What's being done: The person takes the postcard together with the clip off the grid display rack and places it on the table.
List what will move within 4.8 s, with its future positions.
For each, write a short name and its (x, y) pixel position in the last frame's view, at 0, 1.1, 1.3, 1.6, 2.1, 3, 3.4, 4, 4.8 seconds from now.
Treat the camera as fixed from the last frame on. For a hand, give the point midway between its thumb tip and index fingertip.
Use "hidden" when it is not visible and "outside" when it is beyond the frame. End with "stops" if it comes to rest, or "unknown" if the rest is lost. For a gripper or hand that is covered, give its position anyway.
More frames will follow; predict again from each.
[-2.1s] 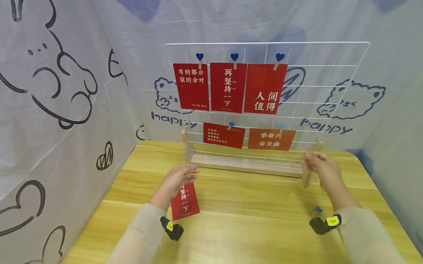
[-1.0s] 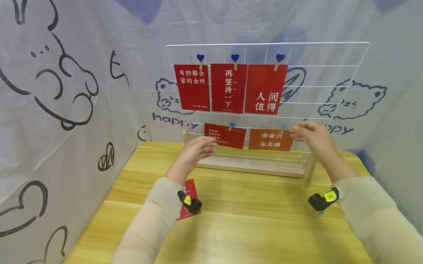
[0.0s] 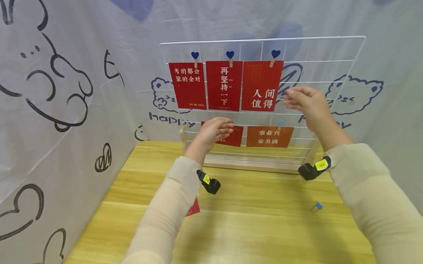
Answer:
left hand: (227, 120) (234, 107) (234, 107) (235, 107) (235, 107) (236, 106) (238, 107) (241, 110) (235, 108)
right hand: (280, 94) (280, 62) (279, 56) (276, 51) (270, 53) (269, 55) (270, 55) (271, 55) (273, 57)

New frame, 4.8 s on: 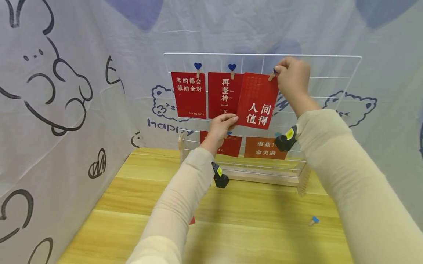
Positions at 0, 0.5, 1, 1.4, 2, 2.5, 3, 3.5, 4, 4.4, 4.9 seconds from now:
red postcard reading 人间值得: (257, 100) (256, 100) (255, 100) (255, 102) (253, 112) (250, 121) (243, 132) (238, 142) (234, 151) (230, 158) (225, 165)
wooden clip with dark blue heart: (274, 74) (276, 74) (279, 72) (285, 72) (288, 85) (287, 97) (292, 112) (290, 128) (291, 144) (293, 155) (297, 167)
left hand: (235, 117) (233, 117) (232, 117) (231, 120) (230, 130) (228, 138) (223, 148) (219, 157) (216, 165) (213, 172) (209, 179)
right hand: (273, 70) (276, 70) (280, 68) (285, 70) (288, 82) (287, 94) (290, 109) (288, 125) (288, 140) (293, 153) (296, 165)

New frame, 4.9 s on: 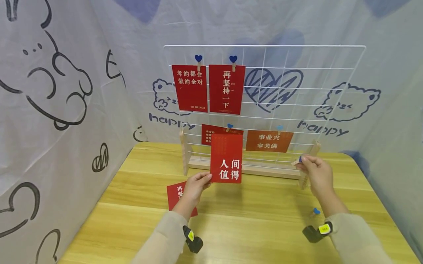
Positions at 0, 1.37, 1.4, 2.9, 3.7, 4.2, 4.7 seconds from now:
red postcard reading 人间值得: (227, 158) (220, 177) (220, 177) (215, 190) (214, 190) (213, 193) (213, 195)
wooden clip with dark blue heart: (298, 161) (310, 192) (310, 193) (300, 198) (300, 201) stops
left hand: (211, 172) (206, 188) (206, 189) (201, 200) stops
right hand: (298, 158) (306, 187) (306, 187) (296, 193) stops

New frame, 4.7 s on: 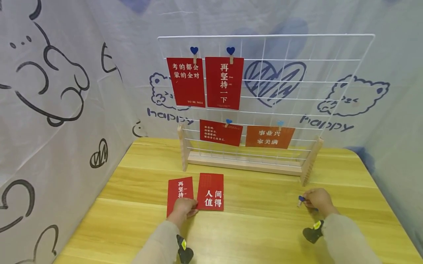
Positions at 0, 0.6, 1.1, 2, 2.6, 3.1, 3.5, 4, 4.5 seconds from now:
left hand: (196, 198) (195, 198) (194, 192) (194, 175) (198, 162) (199, 149) (198, 134) (197, 120) (200, 110)
right hand: (299, 193) (301, 193) (301, 185) (290, 160) (274, 142) (265, 125) (258, 108) (254, 89) (246, 73)

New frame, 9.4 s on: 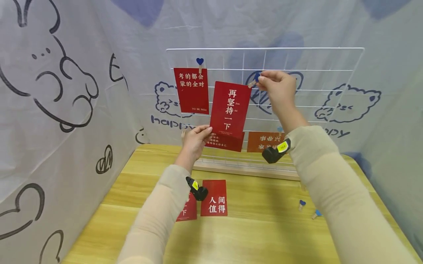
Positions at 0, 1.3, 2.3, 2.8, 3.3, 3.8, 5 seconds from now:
red postcard reading 再坚持一下: (229, 109) (235, 138) (238, 157) (241, 166) (242, 174) (241, 180) (243, 194)
wooden clip with dark blue heart: (255, 81) (270, 119) (282, 150) (293, 169) (300, 181) (306, 192) (319, 216)
left hand: (210, 127) (215, 153) (220, 170) (222, 177) (223, 185) (224, 190) (226, 203)
right hand: (256, 78) (269, 115) (281, 146) (292, 166) (300, 177) (303, 187) (315, 212)

